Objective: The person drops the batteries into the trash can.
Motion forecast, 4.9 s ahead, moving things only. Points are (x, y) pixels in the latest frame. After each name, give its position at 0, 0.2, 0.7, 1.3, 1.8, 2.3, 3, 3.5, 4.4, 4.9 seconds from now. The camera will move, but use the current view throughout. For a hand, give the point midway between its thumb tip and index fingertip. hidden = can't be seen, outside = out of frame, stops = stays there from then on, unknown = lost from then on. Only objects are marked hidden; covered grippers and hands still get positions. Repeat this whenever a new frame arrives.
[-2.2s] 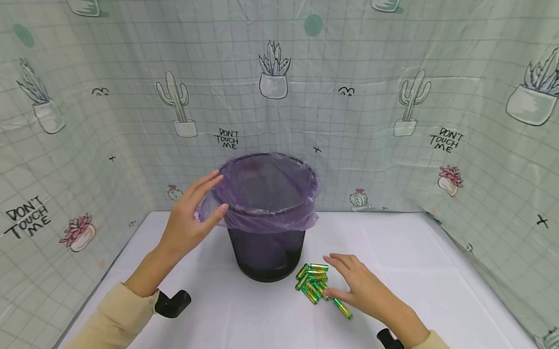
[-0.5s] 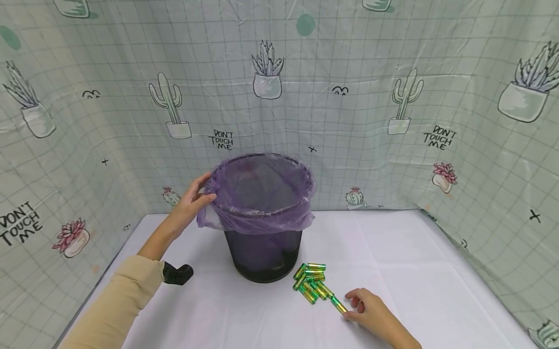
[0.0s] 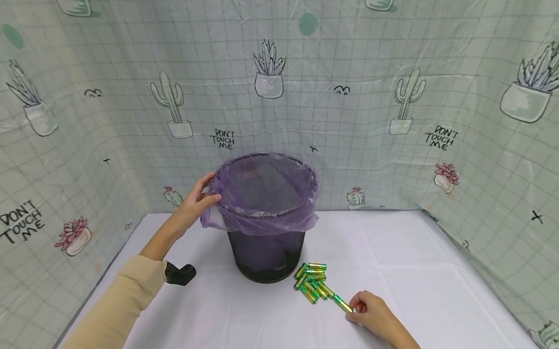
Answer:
black mesh trash can with purple liner: (266, 216) (268, 216) (270, 218) (275, 218) stops
green and gold battery: (342, 304) (342, 304) (343, 304) (343, 304) (347, 300) (349, 269) (334, 216) (304, 200) hidden hidden
left hand: (219, 184) (222, 184) (222, 187) (227, 189) (231, 189) stops
right hand: (349, 310) (350, 310) (351, 310) (351, 308) (355, 303) (355, 273) (342, 223) (315, 208) (309, 208) (316, 209)

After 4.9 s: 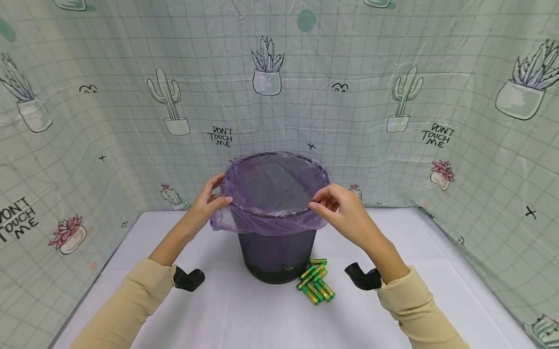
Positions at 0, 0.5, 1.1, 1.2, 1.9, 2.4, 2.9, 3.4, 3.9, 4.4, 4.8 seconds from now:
green and gold battery: (326, 288) (326, 288) (326, 288) (326, 288) (326, 288) (326, 288) (327, 286) (329, 286) (328, 284) (330, 265) (329, 241)
right hand: (315, 206) (330, 225) (332, 248) (333, 252) (331, 273) (332, 285) (332, 290) (335, 291) (336, 286) (335, 267) (336, 244)

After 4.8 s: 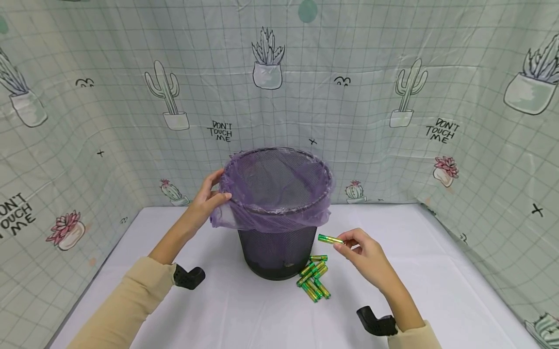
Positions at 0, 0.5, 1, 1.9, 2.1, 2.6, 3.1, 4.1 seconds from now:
green and gold battery: (330, 239) (328, 218) (303, 201) hidden hidden hidden hidden hidden
right hand: (337, 241) (336, 220) (312, 205) (287, 210) (288, 210) (302, 205) (319, 229) (327, 268)

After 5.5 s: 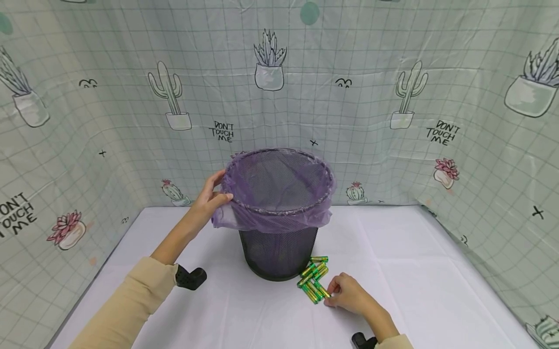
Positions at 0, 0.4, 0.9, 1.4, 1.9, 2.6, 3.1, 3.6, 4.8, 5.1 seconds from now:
green and gold battery: (323, 291) (323, 289) (325, 287) (326, 275) (325, 249) (322, 219) (312, 200) (312, 198) hidden hidden
right hand: (328, 295) (330, 295) (333, 289) (333, 277) (331, 253) (332, 226) (323, 206) (314, 198) (328, 201) (332, 215)

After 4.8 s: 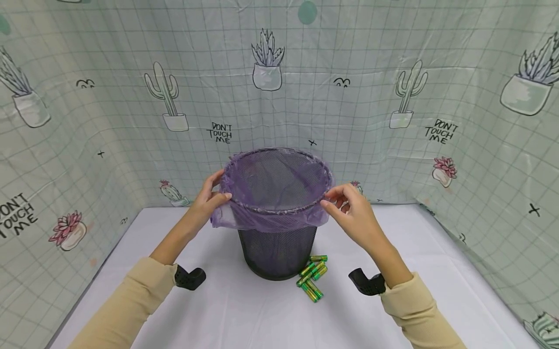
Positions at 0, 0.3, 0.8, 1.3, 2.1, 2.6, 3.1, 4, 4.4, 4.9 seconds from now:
green and gold battery: (319, 258) (319, 258) (319, 258) (319, 258) (319, 258) (319, 259) (321, 265) (327, 243) (346, 218) (345, 190)
right hand: (326, 201) (331, 215) (331, 237) (329, 248) (328, 254) (328, 258) (329, 266) (336, 246) (354, 221) (355, 194)

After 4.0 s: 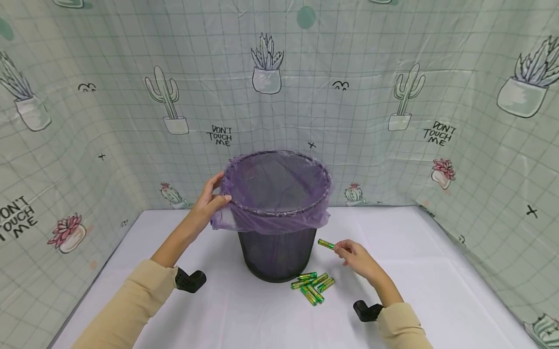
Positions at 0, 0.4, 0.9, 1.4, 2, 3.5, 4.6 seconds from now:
green and gold battery: (327, 244) (345, 219) (344, 191) (295, 195) hidden hidden hidden
right hand: (336, 248) (354, 223) (354, 195) (308, 192) (267, 207) (282, 208) (318, 264)

